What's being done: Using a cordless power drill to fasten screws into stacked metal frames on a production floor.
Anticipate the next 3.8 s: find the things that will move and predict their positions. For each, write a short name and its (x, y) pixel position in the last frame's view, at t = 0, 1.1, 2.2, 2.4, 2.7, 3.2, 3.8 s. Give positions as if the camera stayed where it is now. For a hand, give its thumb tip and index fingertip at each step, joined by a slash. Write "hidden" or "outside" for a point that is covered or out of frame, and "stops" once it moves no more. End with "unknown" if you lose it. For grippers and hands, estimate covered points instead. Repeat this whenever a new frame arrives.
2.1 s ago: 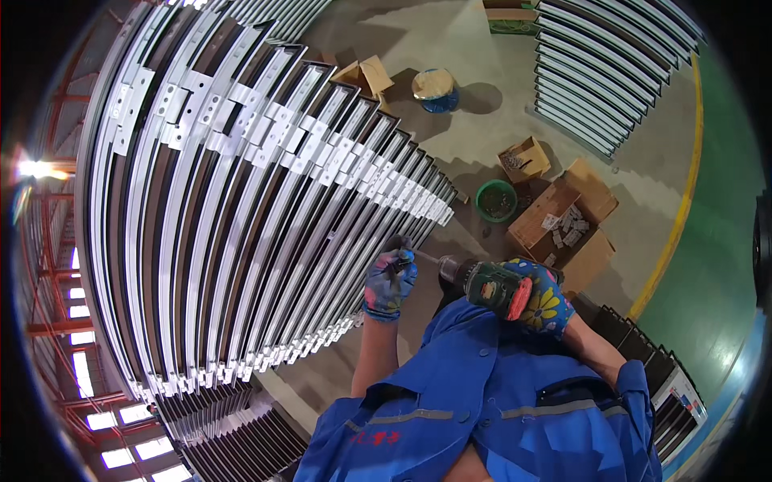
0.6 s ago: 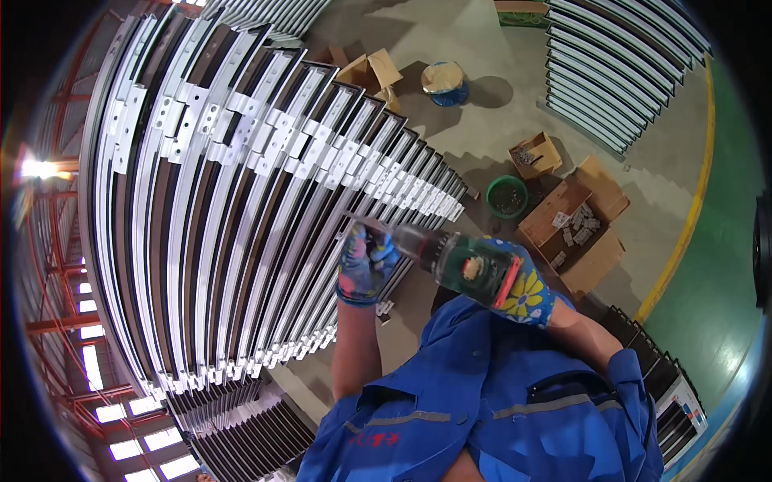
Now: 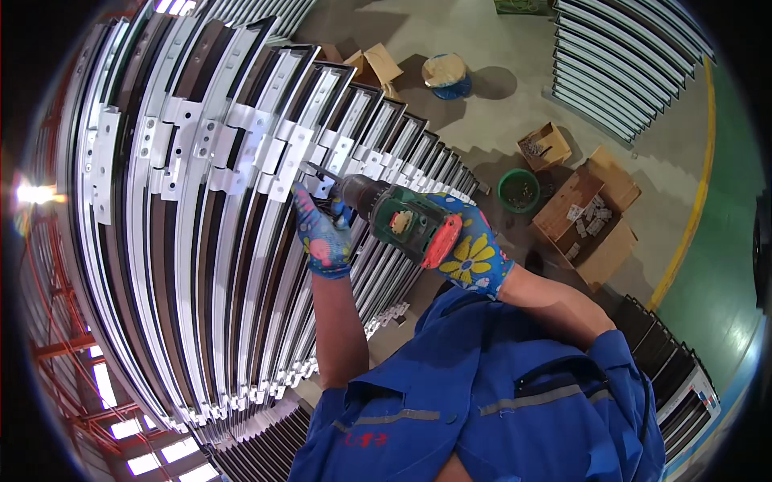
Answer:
green and red cordless drill: (404, 221) (445, 213) (463, 209) (459, 212) (453, 216) (438, 199) (495, 238)
handful of small dark screws: (328, 207) hidden hidden hidden hidden hidden (375, 248)
left hand: (298, 187)/(319, 184) (340, 183)/(342, 175) (331, 182)/(339, 180) (332, 182)/(340, 180) (331, 182)/(343, 184) (336, 179)/(346, 178) (349, 229)/(364, 219)
right hand: (430, 233)/(413, 208) (431, 231)/(429, 223) (454, 240)/(444, 217) (448, 236)/(439, 219) (442, 227)/(435, 212) (431, 210)/(427, 198) (486, 259)/(479, 240)

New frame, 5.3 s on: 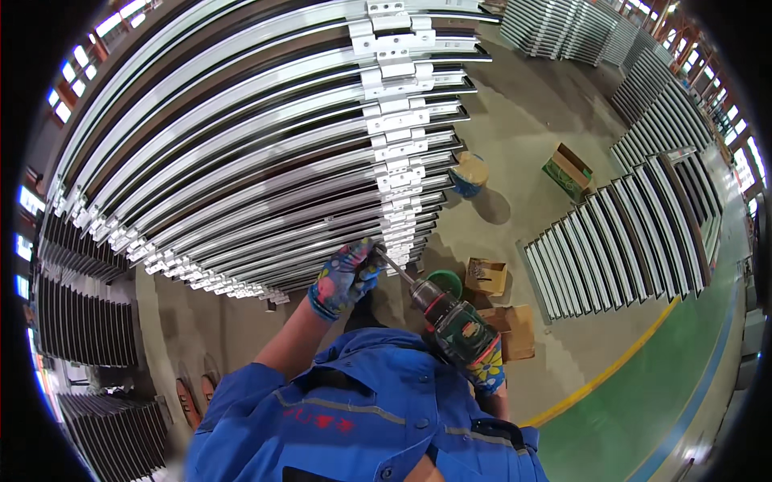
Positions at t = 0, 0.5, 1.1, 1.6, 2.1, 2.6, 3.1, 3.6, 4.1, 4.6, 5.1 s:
green and red cordless drill: (458, 328) (459, 328) (439, 319) (458, 252) (443, 203) (443, 208) (440, 215) (435, 199) (458, 199) (475, 197) (471, 295)
handful of small dark screws: (364, 266) (371, 256) (364, 233) (367, 171) hidden hidden hidden hidden hidden hidden hidden
left hand: (364, 238)/(380, 252) (377, 227)/(383, 245) (373, 204)/(376, 218) (361, 137)/(384, 162) (367, 117)/(374, 121) (370, 131)/(373, 128) (368, 137)/(373, 125) (378, 133)/(373, 123) (410, 164)/(401, 129) (382, 127)/(396, 132) (389, 276)/(396, 266)
right hand: (444, 342)/(444, 325) (445, 340)/(452, 319) (440, 326)/(447, 298) (432, 268)/(449, 241) (424, 218)/(431, 194) (426, 217)/(429, 198) (429, 221)/(430, 205) (438, 200)/(441, 186) (438, 202)/(444, 188) (439, 188)/(440, 166) (458, 294)/(454, 272)

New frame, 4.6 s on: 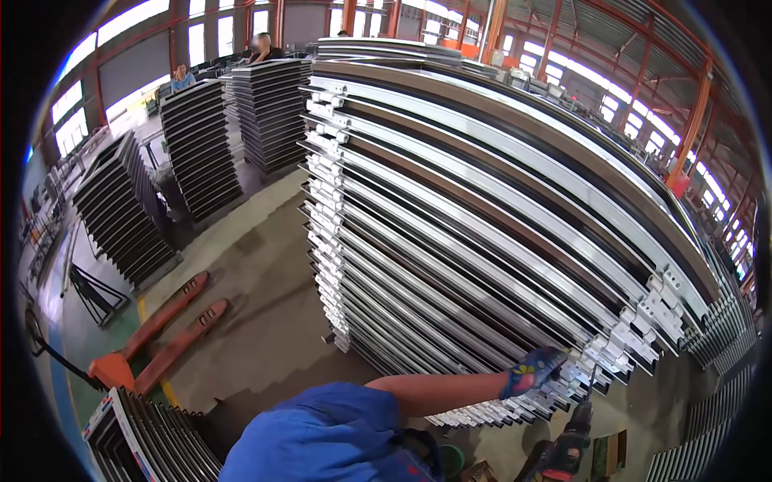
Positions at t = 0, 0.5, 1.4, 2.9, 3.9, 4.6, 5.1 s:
green and red cordless drill: (567, 448) outside outside (572, 468) (595, 437) (600, 438) (596, 434)
left hand: (561, 356)/(563, 364) (462, 439)/(471, 437) (466, 426)/(466, 434) (569, 358)/(561, 374) (588, 340)/(585, 345) (591, 348)/(601, 339) (592, 343)/(598, 342)
right hand: (556, 427)/(569, 415) outside/(504, 474) outside (557, 455)/(567, 454) (575, 430)/(586, 423) stops

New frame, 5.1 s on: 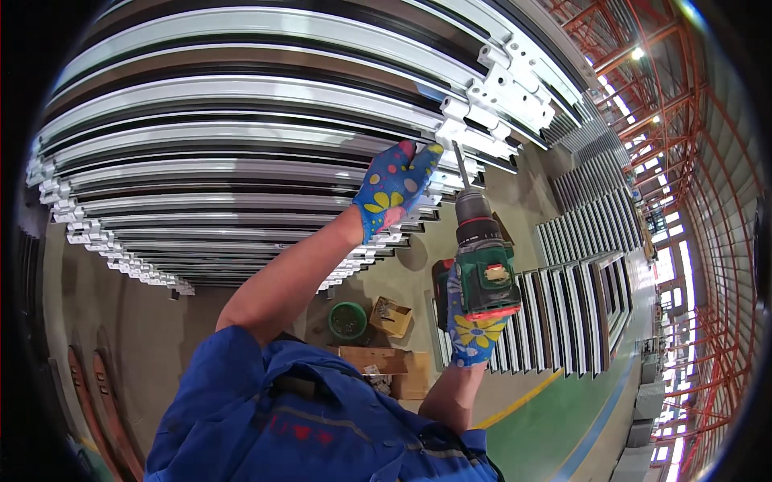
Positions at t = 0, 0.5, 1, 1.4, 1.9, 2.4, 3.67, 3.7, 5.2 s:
green and red cordless drill: (485, 268) (485, 264) (474, 332) (433, 373) (413, 391) (412, 389) (523, 253) (523, 251) (534, 216)
left hand: (422, 159)/(430, 155) (428, 164)/(432, 156) (365, 195)/(377, 211) (331, 296)/(337, 299) (326, 290)/(333, 293) (320, 303)/(329, 303) (468, 102)/(439, 108) (465, 101)/(440, 107) (465, 113)/(462, 117)
right hand: (457, 275)/(463, 262) (464, 269)/(469, 254) (449, 327)/(462, 318) (412, 382)/(418, 369) (392, 405)/(395, 391) (395, 403)/(397, 390) (494, 260)/(503, 247) (492, 259)/(503, 246) (502, 251)/(503, 221)

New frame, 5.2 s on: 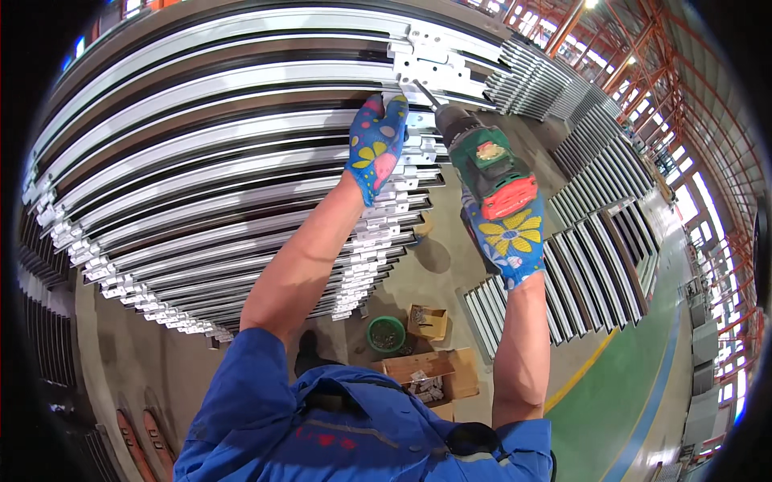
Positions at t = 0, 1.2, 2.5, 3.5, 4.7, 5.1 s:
green and red cordless drill: (487, 163) (435, 340) (437, 362) (457, 369) (538, 136) (525, 117)
left hand: (404, 101)/(405, 106) (345, 339)/(351, 334) (331, 302)/(356, 299) (360, 314)/(364, 314) (411, 39)/(405, 49) (405, 43)/(405, 57)
right hand: (468, 200)/(464, 177) (422, 357)/(420, 336) (422, 385)/(420, 368) (446, 385)/(442, 366) (510, 165)/(516, 140) (504, 152)/(508, 129)

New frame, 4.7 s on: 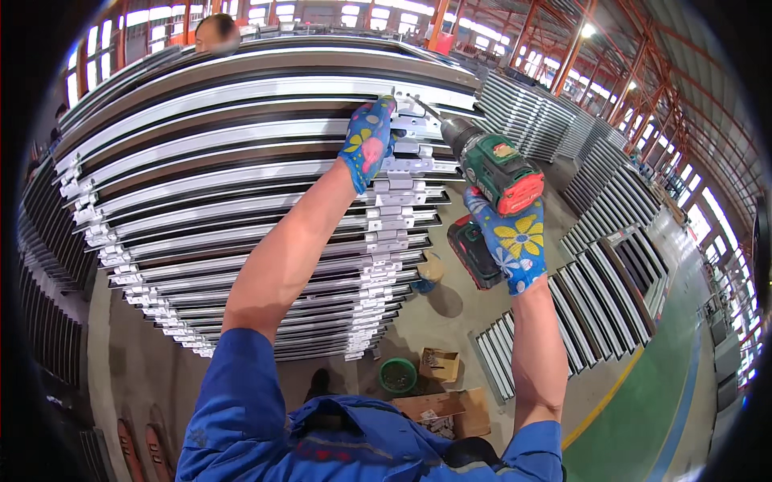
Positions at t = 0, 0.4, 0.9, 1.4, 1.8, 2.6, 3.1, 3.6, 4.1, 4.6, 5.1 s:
green and red cordless drill: (495, 166) (484, 152) (484, 149) (482, 146) (479, 150) (481, 147) (475, 145) (475, 139) (473, 137) (484, 145) (426, 360)
left hand: (396, 98)/(395, 107) (393, 102)/(395, 113) (393, 103)/(399, 110) (392, 103)/(400, 112) (393, 101)/(400, 110) (394, 103)/(401, 112) (393, 105)/(401, 112) (393, 104)/(402, 111) (394, 105)/(400, 113) (395, 104)/(400, 115) (327, 318)/(335, 323)
right hand: (473, 194)/(476, 173) (468, 183)/(471, 165) (473, 185)/(472, 172) (476, 182)/(475, 168) (474, 186)/(474, 167) (479, 186)/(481, 160) (485, 180)/(486, 159) (477, 183)/(480, 165) (486, 177)/(487, 157) (502, 184)/(498, 164) (420, 373)/(413, 359)

